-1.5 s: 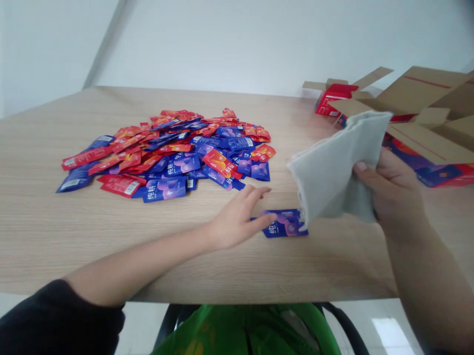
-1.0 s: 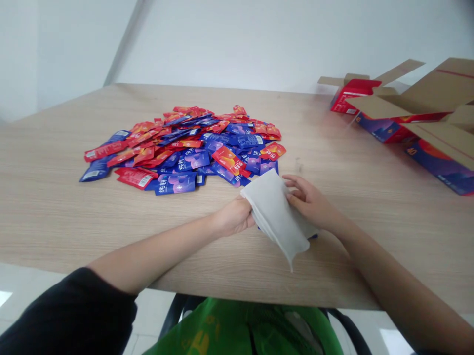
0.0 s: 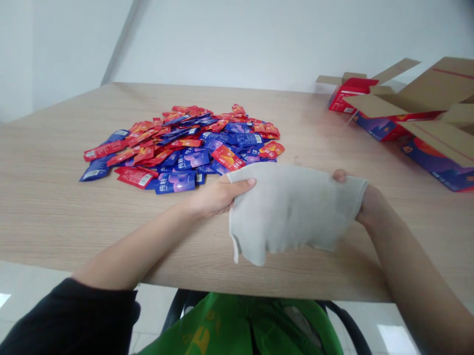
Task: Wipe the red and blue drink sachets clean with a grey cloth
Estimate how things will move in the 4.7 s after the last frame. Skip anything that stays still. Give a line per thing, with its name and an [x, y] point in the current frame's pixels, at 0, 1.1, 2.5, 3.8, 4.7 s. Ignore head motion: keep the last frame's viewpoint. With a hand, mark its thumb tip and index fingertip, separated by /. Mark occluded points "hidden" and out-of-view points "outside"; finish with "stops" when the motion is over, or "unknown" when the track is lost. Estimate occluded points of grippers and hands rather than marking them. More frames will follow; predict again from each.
grey cloth: [293, 209] [315, 233] [265, 246] [253, 218] [262, 213]
left hand: [259, 183]/[265, 179] [252, 224]/[257, 216] [251, 207]/[267, 216] [238, 189]/[245, 183] [245, 205]/[239, 210]
right hand: [338, 177]/[334, 186] [396, 218]/[363, 210] [253, 197]/[260, 199] [280, 196]/[268, 196] [281, 205]/[283, 203]

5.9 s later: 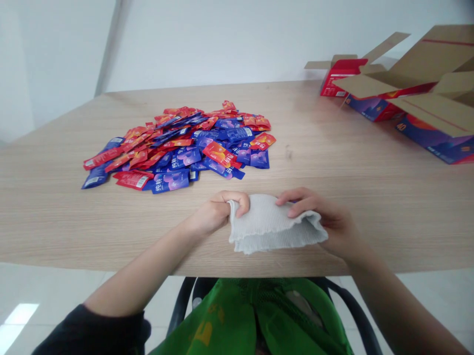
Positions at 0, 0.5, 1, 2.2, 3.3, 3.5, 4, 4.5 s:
grey cloth: [273, 223] [270, 229] [260, 229] [358, 189] [295, 199] [270, 200] [269, 200] [301, 187]
blue drink sachet: [279, 199] [279, 199] [279, 199] [274, 210] [264, 202] [281, 192] [280, 192] [269, 199]
left hand: [246, 213]/[237, 218] [248, 213]/[252, 208] [245, 213]/[248, 206] [246, 213]/[259, 204] [254, 242]/[263, 214] stops
right hand: [294, 223]/[290, 220] [303, 211]/[308, 190] [298, 226]/[304, 226] [330, 189]/[350, 166] [287, 214]/[280, 194] [269, 225]/[256, 202] [271, 223]/[258, 202] [308, 188]/[309, 182]

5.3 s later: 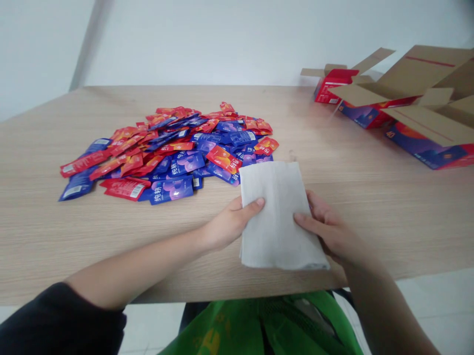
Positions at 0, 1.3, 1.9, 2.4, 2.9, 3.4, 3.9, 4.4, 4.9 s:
grey cloth: [278, 215] hidden [283, 207] [298, 202] [280, 205] [293, 206] [289, 212] [305, 208] [285, 212]
blue drink sachet: hidden [293, 210] [301, 197] [283, 211] [304, 201] [279, 212] [314, 207] [287, 217] [313, 213]
left hand: [268, 202]/[275, 200] [277, 231]/[297, 220] [273, 243]/[276, 220] [274, 246]/[275, 219] [273, 244]/[270, 217] [273, 244]/[273, 217] [275, 250]/[276, 224] stops

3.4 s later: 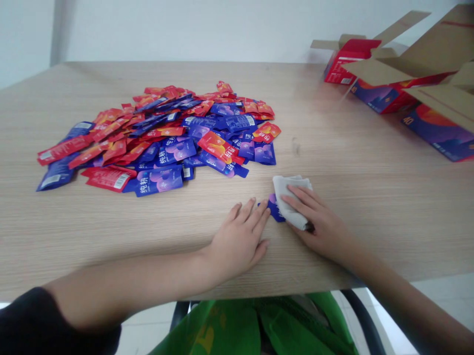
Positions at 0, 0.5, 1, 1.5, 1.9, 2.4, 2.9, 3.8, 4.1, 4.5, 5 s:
grey cloth: [293, 200] [287, 207] [305, 203] [283, 207] [309, 204] [286, 210] [290, 206] [278, 189] [273, 192] [276, 189] [274, 192]
blue drink sachet: [276, 207] [316, 203] [285, 212] [314, 209] [285, 214] [315, 208] [273, 216] [264, 200] [263, 201] [263, 202] [299, 188]
left hand: [269, 241]/[270, 211] [270, 246]/[273, 219] [269, 245]/[272, 218] [268, 244]/[269, 219] [267, 244]/[273, 218] [268, 243]/[271, 218] [267, 243]/[271, 216] [256, 228]/[258, 201] [257, 228]/[258, 201] stops
right hand: [295, 223]/[282, 198] [291, 231]/[276, 206] [302, 225]/[294, 199] [289, 233]/[272, 206] [304, 228]/[298, 201] [292, 235]/[276, 209] [291, 231]/[279, 205] [280, 209]/[269, 190] [276, 212]/[262, 191] [280, 209]/[265, 192] [275, 213]/[260, 192]

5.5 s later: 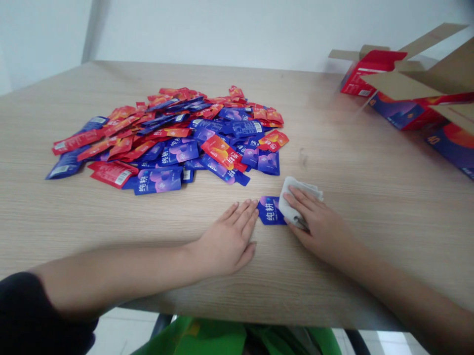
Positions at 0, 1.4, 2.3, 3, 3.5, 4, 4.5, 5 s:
grey cloth: [298, 201] [276, 207] [280, 205] [296, 205] [286, 208] [286, 205] [298, 204] [292, 202]
blue drink sachet: [273, 210] [303, 204] [304, 203] [271, 211] [264, 212] [263, 211] [271, 212] [267, 211]
right hand: [290, 222]/[282, 197] [279, 232]/[261, 206] [280, 230]/[264, 204] [300, 229]/[281, 203] [291, 232]/[270, 206] [286, 229]/[268, 203] [292, 226]/[280, 200] [286, 224]/[275, 198]

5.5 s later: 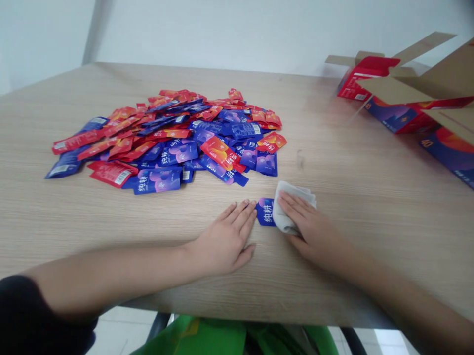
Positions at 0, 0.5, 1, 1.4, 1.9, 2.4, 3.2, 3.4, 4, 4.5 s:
grey cloth: [293, 205] [292, 204] [301, 205] [293, 206] [270, 207] [273, 211] [277, 208] [267, 212] [277, 207] [298, 203]
blue drink sachet: [267, 212] [266, 212] [273, 213] [265, 213] [299, 210] [299, 205] [257, 210] [298, 207] [258, 212] [271, 213]
right hand: [289, 228]/[276, 202] [283, 224]/[274, 199] [293, 223]/[285, 199] [285, 226]/[277, 200] [265, 230]/[251, 204] [274, 231]/[261, 204] [279, 231]/[265, 203] [274, 234]/[257, 205] [280, 228]/[269, 199] [290, 225]/[289, 197]

